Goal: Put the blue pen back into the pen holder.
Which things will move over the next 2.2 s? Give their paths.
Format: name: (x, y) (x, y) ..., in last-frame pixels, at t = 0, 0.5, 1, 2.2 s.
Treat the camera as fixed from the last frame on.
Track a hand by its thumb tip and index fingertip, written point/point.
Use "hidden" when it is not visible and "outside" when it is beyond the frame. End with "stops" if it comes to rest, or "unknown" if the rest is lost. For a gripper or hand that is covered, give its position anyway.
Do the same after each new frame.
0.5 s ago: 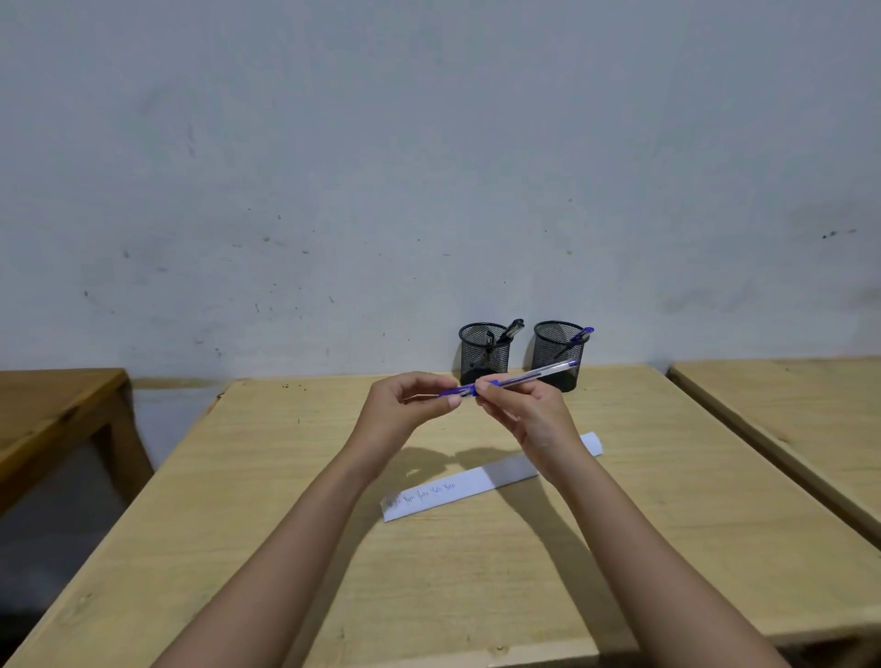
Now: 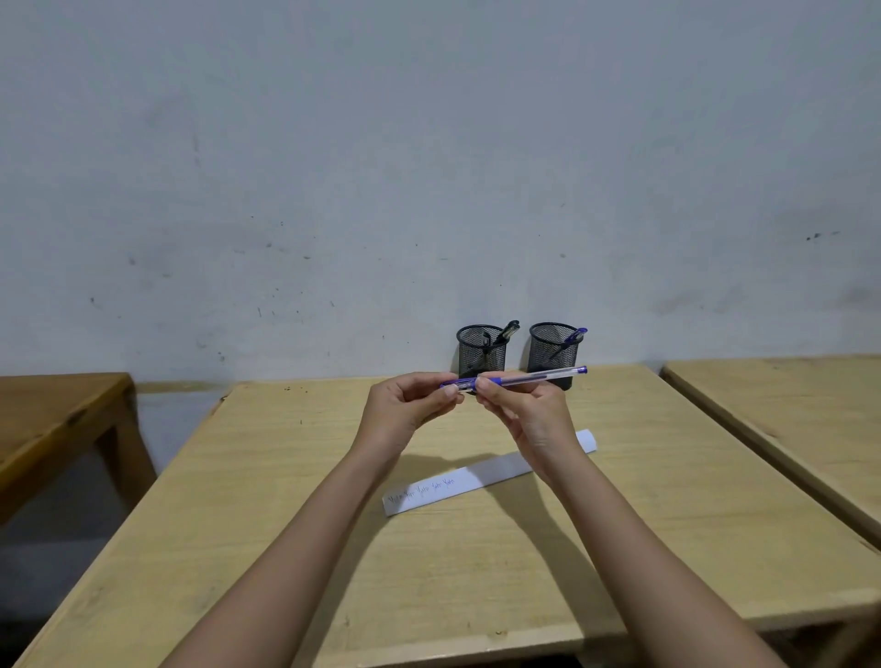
blue pen with clear barrel: (515, 379) (495, 375) (524, 391) (580, 334)
left hand: (453, 393)/(456, 380) (438, 388)/(439, 370) (499, 330)/(504, 325) (571, 355)/(548, 334)
right hand: (475, 384)/(478, 376) (506, 373)/(507, 365) (524, 411)/(523, 400) (577, 332)/(575, 327)

